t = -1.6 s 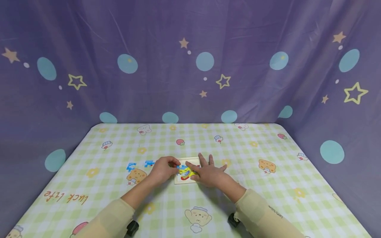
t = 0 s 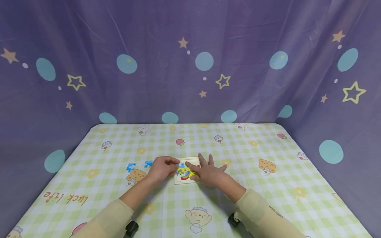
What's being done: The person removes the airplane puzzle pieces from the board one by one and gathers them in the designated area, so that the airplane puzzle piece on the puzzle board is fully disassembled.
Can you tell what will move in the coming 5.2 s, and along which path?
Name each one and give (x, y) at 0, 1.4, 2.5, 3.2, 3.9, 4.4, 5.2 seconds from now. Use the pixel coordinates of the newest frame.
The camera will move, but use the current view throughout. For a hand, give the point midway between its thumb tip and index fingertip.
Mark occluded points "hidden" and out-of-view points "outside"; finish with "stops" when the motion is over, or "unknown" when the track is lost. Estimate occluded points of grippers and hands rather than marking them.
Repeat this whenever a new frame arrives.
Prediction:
blue and yellow airplane nose puzzle piece: (181, 169) (160, 172) (140, 177) (131, 178) stops
left hand: (175, 164) (155, 168) (133, 172) (125, 175) (123, 173) (127, 169) (153, 163)

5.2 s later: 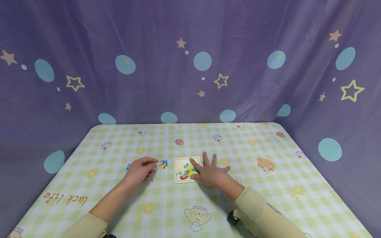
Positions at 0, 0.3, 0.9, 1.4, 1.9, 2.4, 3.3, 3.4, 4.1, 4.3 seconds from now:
left hand: (153, 163) (162, 161) (174, 162) (180, 162) (182, 165) stops

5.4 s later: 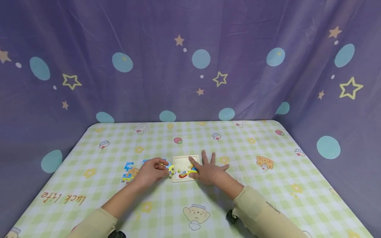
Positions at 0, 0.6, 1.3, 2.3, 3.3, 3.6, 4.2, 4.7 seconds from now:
yellow airplane body puzzle piece: (171, 169) (157, 170) (148, 173) stops
left hand: (165, 169) (151, 171) (143, 173) (140, 167) (158, 163) (164, 163) (176, 162) (184, 163)

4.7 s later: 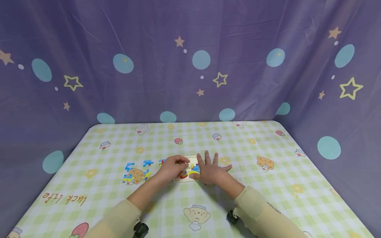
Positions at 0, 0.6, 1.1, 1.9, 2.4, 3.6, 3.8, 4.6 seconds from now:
blue airplane rear puzzle piece: (196, 168) (196, 168) (195, 167) (195, 167) (195, 166) (179, 168) (176, 169) (165, 171)
left hand: (185, 163) (187, 166) (188, 167) (187, 165) (186, 162) (170, 166) (167, 166) (157, 169)

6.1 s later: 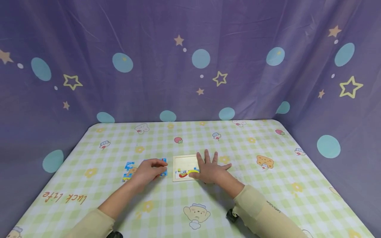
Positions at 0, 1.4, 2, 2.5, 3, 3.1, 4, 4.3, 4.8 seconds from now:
white corner puzzle piece with red patch: (180, 175) (180, 175) (181, 175) (181, 175) (181, 175) (181, 174) (175, 173) (171, 174) (161, 176)
left hand: (162, 167) (174, 172) (174, 173) (174, 171) (175, 170) (175, 170) (171, 168) (166, 168) (156, 170)

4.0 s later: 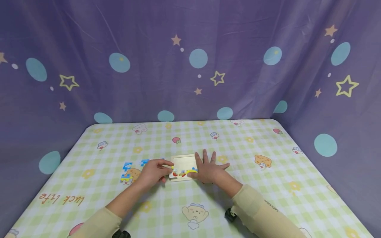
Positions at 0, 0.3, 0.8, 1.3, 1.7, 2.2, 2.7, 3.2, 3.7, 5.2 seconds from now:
white corner puzzle piece with red patch: (173, 173) (170, 174) (159, 176) (146, 179) (141, 179) (133, 185) (127, 191) (125, 194) (124, 194) hidden
left hand: (169, 168) (164, 168) (154, 170) (142, 172) (137, 173) (130, 178) (125, 185) (123, 189) (126, 185) (158, 174)

